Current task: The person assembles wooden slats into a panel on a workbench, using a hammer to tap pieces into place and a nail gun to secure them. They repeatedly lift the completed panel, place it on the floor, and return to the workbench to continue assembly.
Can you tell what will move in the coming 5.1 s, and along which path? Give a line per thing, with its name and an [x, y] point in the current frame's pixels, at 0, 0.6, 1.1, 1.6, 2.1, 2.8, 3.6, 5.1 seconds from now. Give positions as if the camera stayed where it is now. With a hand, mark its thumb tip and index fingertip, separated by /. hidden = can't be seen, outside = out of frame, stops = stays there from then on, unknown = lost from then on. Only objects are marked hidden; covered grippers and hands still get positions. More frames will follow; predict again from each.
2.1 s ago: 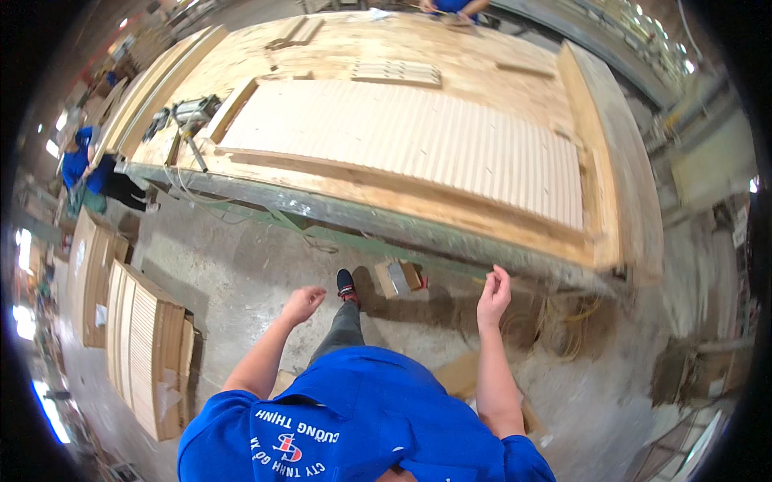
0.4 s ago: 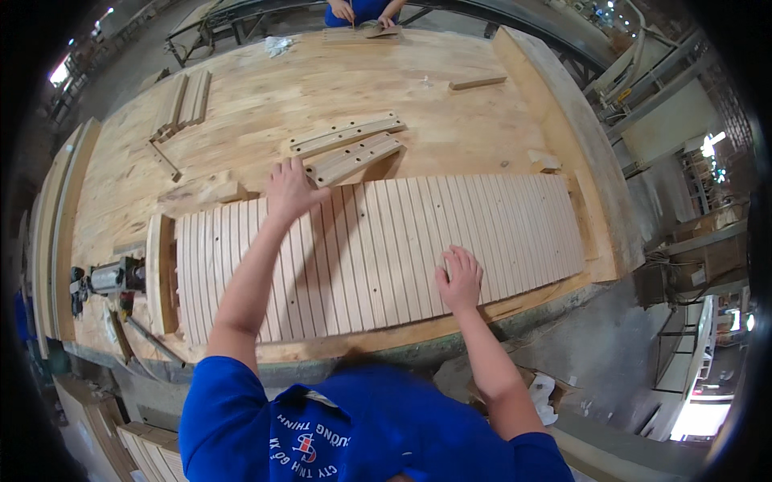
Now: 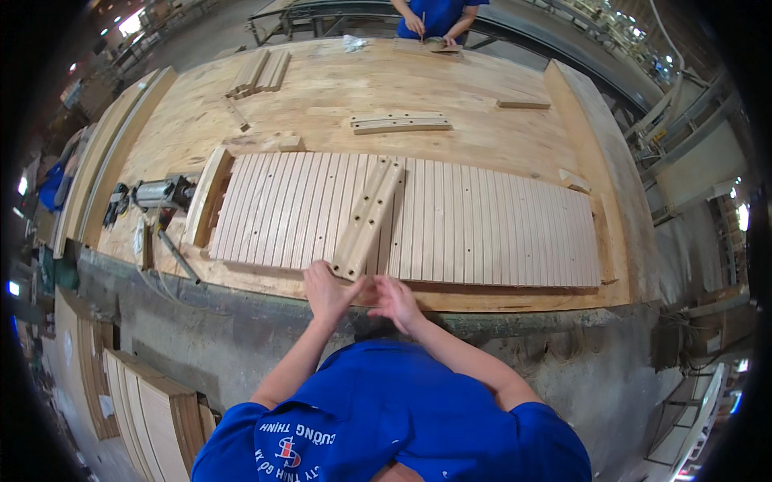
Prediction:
curved grooved wooden panel: [416, 221] [416, 221] [459, 218] [452, 215] [461, 212] [468, 218] [446, 220] [434, 214]
wooden end rail with holes: [375, 222] [488, 250] [612, 251] [604, 242] [609, 244] [618, 243] [611, 237] [611, 237]
wooden end rail with holes: [361, 216] [377, 230] [377, 230] [377, 230] [377, 230] [377, 230] [377, 230] [400, 232]
left hand: [359, 278]/[330, 267] [398, 310]/[402, 319] [419, 255]/[434, 266] [415, 249]/[430, 254] [417, 250]/[431, 253] [430, 246]/[436, 243] [439, 267]/[446, 275] [383, 289]/[356, 272]
right hand: [392, 276]/[378, 280] [499, 286]/[493, 286] [611, 282]/[606, 280] [602, 274]/[598, 280] [602, 277]/[595, 280] [603, 274]/[595, 279] [599, 296]/[596, 298] [545, 247]/[563, 234]

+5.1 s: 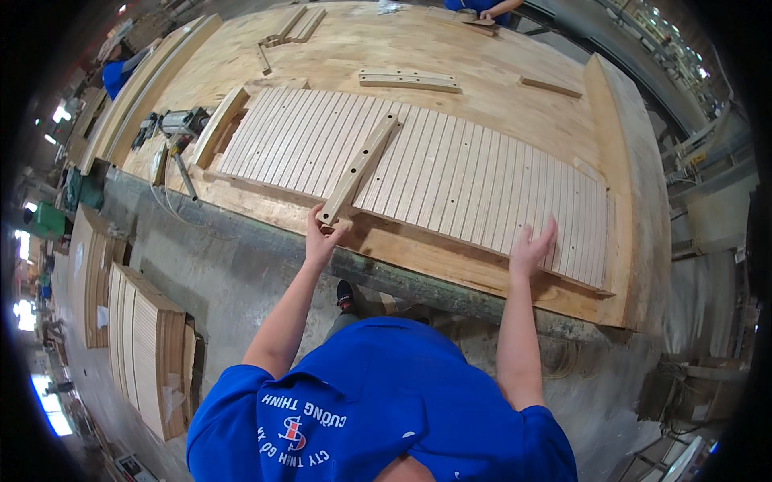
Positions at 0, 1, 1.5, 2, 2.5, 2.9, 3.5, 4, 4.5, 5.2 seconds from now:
curved grooved wooden panel: [422, 171] [409, 169] [393, 164] [389, 179] [434, 188] [449, 182] [457, 176] [448, 184] [451, 179] [414, 169]
wooden end rail with holes: [358, 167] [251, 85] [242, 125] stops
left hand: [343, 227]/[323, 206] [249, 95]/[253, 91] [240, 122]/[245, 122] [241, 122]/[246, 123] [311, 198]/[324, 178] [317, 200]/[330, 181] [316, 200]/[328, 180] [317, 201]/[331, 181] [317, 200]/[332, 178] [330, 195]/[344, 175]
right hand: [530, 226]/[552, 217] [511, 219]/[520, 212] [513, 220]/[519, 212] [512, 223]/[520, 211] [511, 219]/[519, 217] [507, 216]/[516, 214] [505, 216]/[515, 212] [507, 216]/[517, 212] [507, 216]/[515, 213] [516, 231]/[526, 225]

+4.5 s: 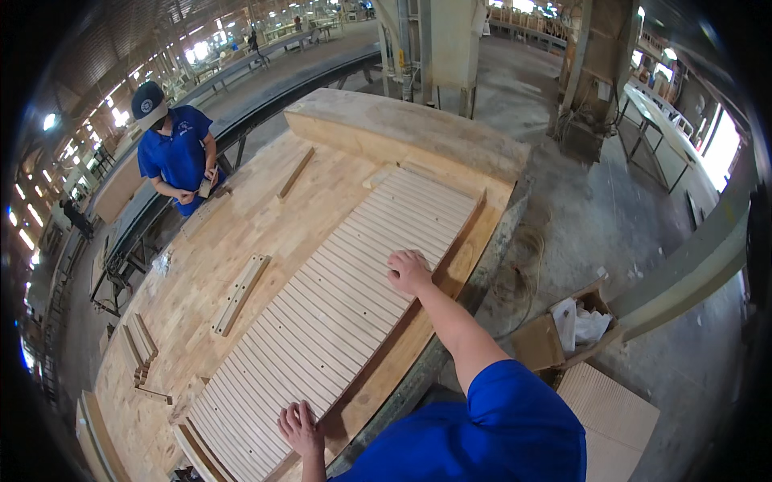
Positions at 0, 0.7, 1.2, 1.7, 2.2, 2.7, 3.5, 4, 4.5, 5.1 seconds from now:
curved grooved wooden panel: [340, 304] [315, 334] [302, 357] [300, 356] [280, 376] stops
yellow and black mallet: outside outside outside outside outside outside outside outside [163, 440] [146, 417]
left hand: [317, 424]/[303, 404] [317, 411]/[305, 393] [318, 414]/[307, 397] [327, 412]/[305, 396] [293, 463]/[291, 460] outside outside outside stops
right hand: [391, 270]/[392, 262] [406, 266]/[405, 255] [399, 260]/[397, 251] [395, 259]/[391, 249] [327, 333]/[320, 318] [328, 336]/[319, 321] outside outside [157, 438]/[156, 441] [140, 425]/[143, 425]

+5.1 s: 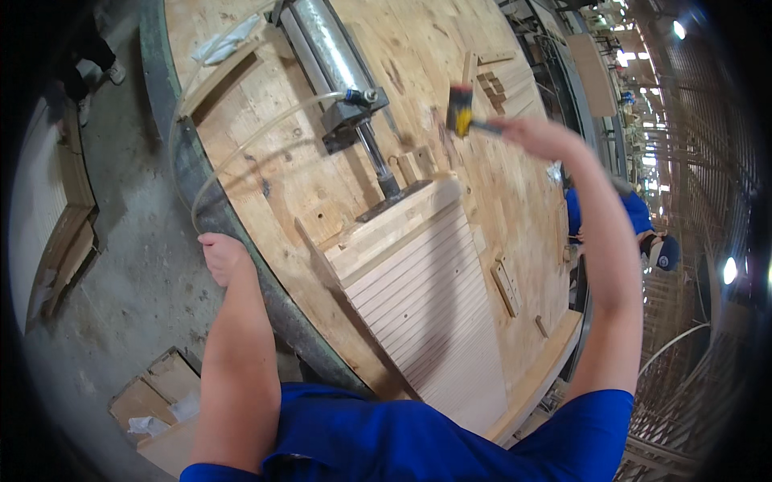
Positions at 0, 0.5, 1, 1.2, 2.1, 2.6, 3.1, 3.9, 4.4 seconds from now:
curved grooved wooden panel: [434, 325] [434, 325] [434, 325] [434, 325] [434, 325] [434, 325] [434, 325] [464, 349] [460, 349]
yellow and black mallet: [489, 127] [425, 150] [378, 207] [344, 56] [300, 251] [266, 172] [251, 213] stops
left hand: [202, 240]/[213, 248] [203, 240]/[219, 247] [207, 235]/[228, 240] [206, 235]/[226, 240] [205, 239]/[230, 246] [202, 240]/[219, 246] [200, 219]/[214, 212] [355, 399]/[345, 391] [390, 402]/[380, 396]
right hand: [498, 124]/[483, 109] [460, 158]/[436, 134] [410, 205]/[383, 180] [366, 115]/[348, 81] [331, 256]/[315, 212] [273, 169]/[283, 144] [354, 413]/[352, 403] [451, 405]/[445, 398] [449, 408]/[444, 402]

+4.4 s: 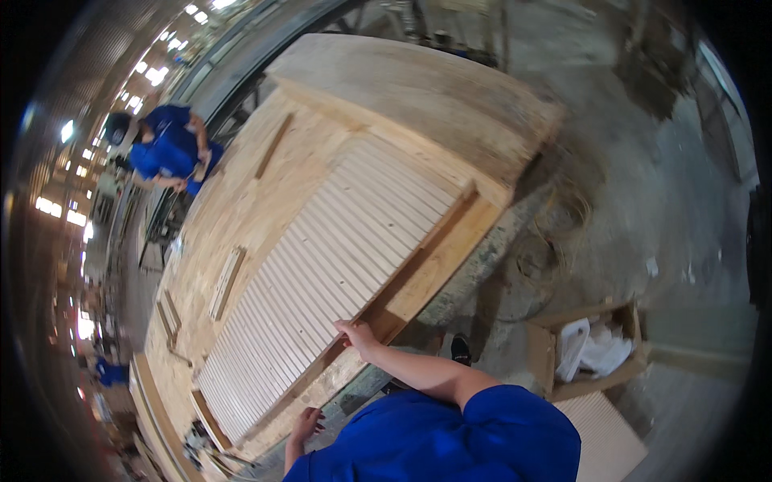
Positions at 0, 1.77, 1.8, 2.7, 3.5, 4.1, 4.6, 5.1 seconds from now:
curved grooved wooden panel: [320, 271] hidden hidden outside outside outside outside outside
left hand: [318, 409]/[321, 411] outside outside outside outside outside outside outside

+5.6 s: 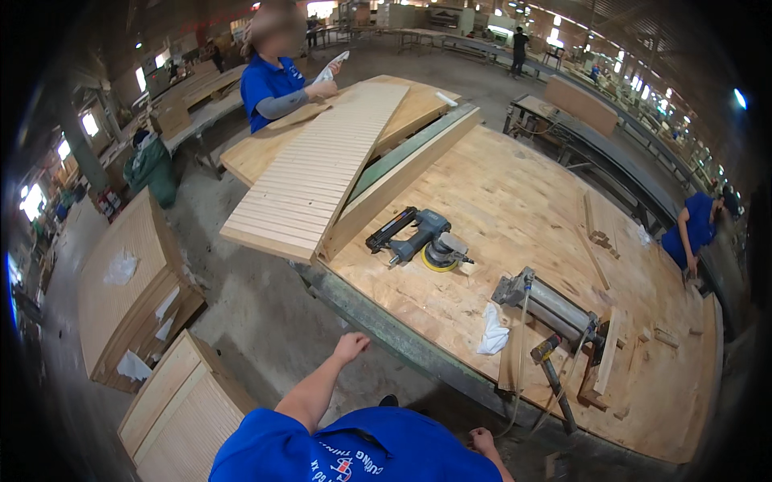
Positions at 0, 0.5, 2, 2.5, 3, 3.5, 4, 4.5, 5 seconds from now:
left hand: [369, 339]/[366, 344] [360, 403]/[361, 408] [446, 450]/[443, 448] outside outside outside outside outside outside
right hand: [470, 431]/[468, 433] [468, 434]/[465, 437] outside outside outside outside outside outside outside

